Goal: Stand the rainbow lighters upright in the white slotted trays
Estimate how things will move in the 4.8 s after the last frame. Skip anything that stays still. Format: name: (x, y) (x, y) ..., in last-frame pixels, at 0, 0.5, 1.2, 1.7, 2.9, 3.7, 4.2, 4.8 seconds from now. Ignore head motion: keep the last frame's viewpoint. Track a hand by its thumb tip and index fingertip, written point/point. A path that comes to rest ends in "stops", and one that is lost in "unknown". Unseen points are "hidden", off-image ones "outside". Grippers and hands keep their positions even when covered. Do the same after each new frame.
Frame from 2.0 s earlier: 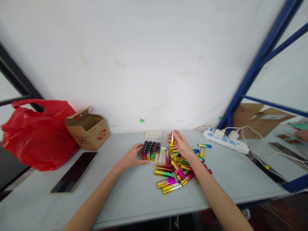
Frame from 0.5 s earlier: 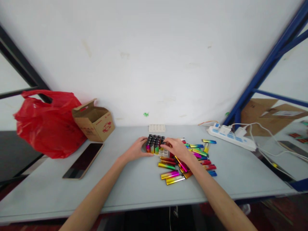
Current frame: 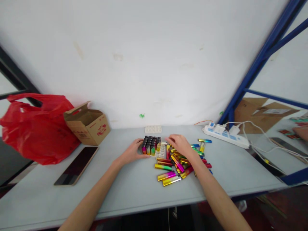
gold gradient lighter: hidden (174, 137) (172, 134) (170, 136) (159, 146) stops
gold gradient lighter: hidden hidden hidden hidden (169, 142) (165, 137) (170, 136) (167, 138)
right hand: (166, 139)/(168, 143) (177, 138)/(177, 138) (168, 131)/(168, 136) (166, 134)/(170, 142) (168, 139)/(165, 137) (167, 134)/(167, 132) (165, 134)/(169, 140) (164, 137)/(167, 143)

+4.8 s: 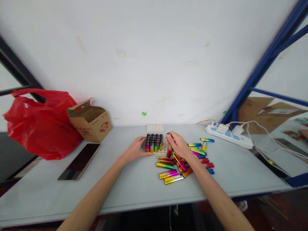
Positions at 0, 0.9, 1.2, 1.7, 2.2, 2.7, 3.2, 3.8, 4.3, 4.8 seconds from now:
gold gradient lighter: (169, 137) (163, 147) (160, 149) stops
red and gold lighter: hidden (180, 140) (178, 141) (178, 132) (179, 132) (177, 137) (175, 139) (168, 140) (166, 141) (165, 140)
right hand: (167, 136)/(169, 142) (161, 146)/(167, 151) (178, 138)/(177, 137) (179, 134)/(179, 134) (174, 129)/(174, 133) (171, 133)/(175, 141) (168, 137)/(173, 144) (165, 138)/(168, 143) (164, 144)/(165, 143) (168, 146)/(170, 143)

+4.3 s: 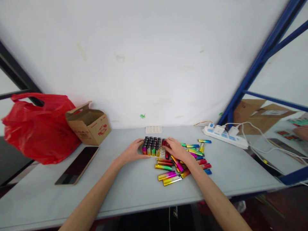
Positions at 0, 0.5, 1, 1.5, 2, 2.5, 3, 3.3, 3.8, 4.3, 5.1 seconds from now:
red and gold lighter: (167, 155) (169, 150) (172, 140) (175, 133) (173, 137) (173, 140) (168, 140) (165, 143) (164, 145) stops
green and gold lighter: hidden hidden hidden hidden (185, 143) (185, 143) (185, 143) (185, 143) (185, 143) (185, 143) (175, 134)
right hand: (163, 146)/(164, 145) (167, 148)/(169, 145) (170, 138)/(172, 135) (172, 133)/(174, 131) (167, 135)/(170, 141) (167, 138)/(171, 146) (165, 139)/(168, 144) (163, 143)/(166, 147) (161, 148)/(166, 150) (190, 145)/(189, 142) (173, 134)/(175, 131)

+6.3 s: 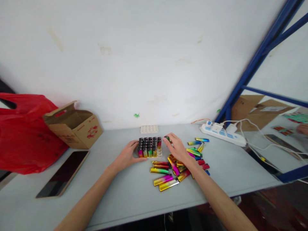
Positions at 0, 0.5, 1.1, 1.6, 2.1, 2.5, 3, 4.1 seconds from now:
green and gold lighter: (169, 140) (163, 146) (159, 144) stops
blue and gold lighter: (194, 143) (194, 143) (194, 141) (195, 139) (176, 126) (173, 134) (173, 140) (162, 145)
right hand: (165, 138)/(166, 143) (160, 146)/(161, 148) (178, 134)/(176, 134) (193, 141)/(190, 137) (175, 126)/(175, 125) (171, 128)/(169, 133) (167, 135)/(170, 144) (159, 148)/(161, 147)

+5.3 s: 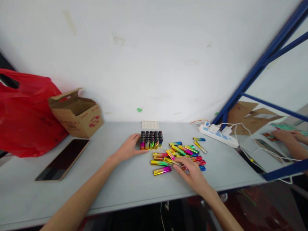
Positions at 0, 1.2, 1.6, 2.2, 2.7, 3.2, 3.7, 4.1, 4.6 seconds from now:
white slotted tray: (151, 145) (152, 145) (152, 145) (152, 145) (151, 147) (150, 146) (152, 133) (155, 129) (155, 130)
white slotted tray: (150, 125) (150, 125) (150, 125) (150, 125) (150, 125) (155, 125) (164, 139) (155, 142) (157, 143)
silver and gold lighter: (173, 162) (170, 137) (166, 137) (162, 143) (160, 145) (160, 145) hidden hidden hidden
left hand: (148, 151)/(145, 138) (148, 151)/(144, 137) (148, 151)/(144, 137) (148, 151)/(145, 137) (148, 152)/(144, 139) (147, 151)/(143, 140) (149, 136)/(144, 130) (149, 133)/(146, 127) (151, 133)/(148, 125)
right hand: (174, 165)/(172, 162) (169, 129)/(170, 142) (163, 137)/(164, 139) (159, 145)/(165, 147) (160, 137)/(166, 143) (161, 129)/(160, 129) (171, 142)/(170, 141) (162, 146)/(161, 147) (174, 143)/(173, 142)

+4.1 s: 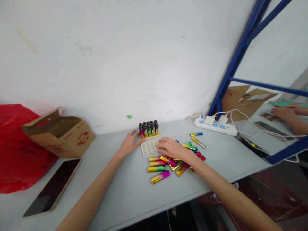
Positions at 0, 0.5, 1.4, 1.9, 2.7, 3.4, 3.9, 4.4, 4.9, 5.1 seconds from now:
blue and gold lighter: hidden (173, 145) (161, 126) (157, 133) (154, 136) (144, 141) stops
magenta and gold lighter: hidden hidden (170, 141) (170, 141) (170, 141) (170, 141) (170, 141) (171, 136) (153, 134) (152, 135)
left hand: (145, 139)/(141, 133) (146, 139)/(142, 131) (146, 158)/(143, 146) stops
right hand: (158, 151)/(158, 152) (171, 145)/(170, 143) (158, 124)/(162, 129) (155, 127)/(156, 136) (151, 135)/(151, 141) (143, 142)/(143, 142) (146, 144)/(145, 143) (173, 138)/(173, 137) (155, 129)/(157, 136) (153, 134)/(156, 140)

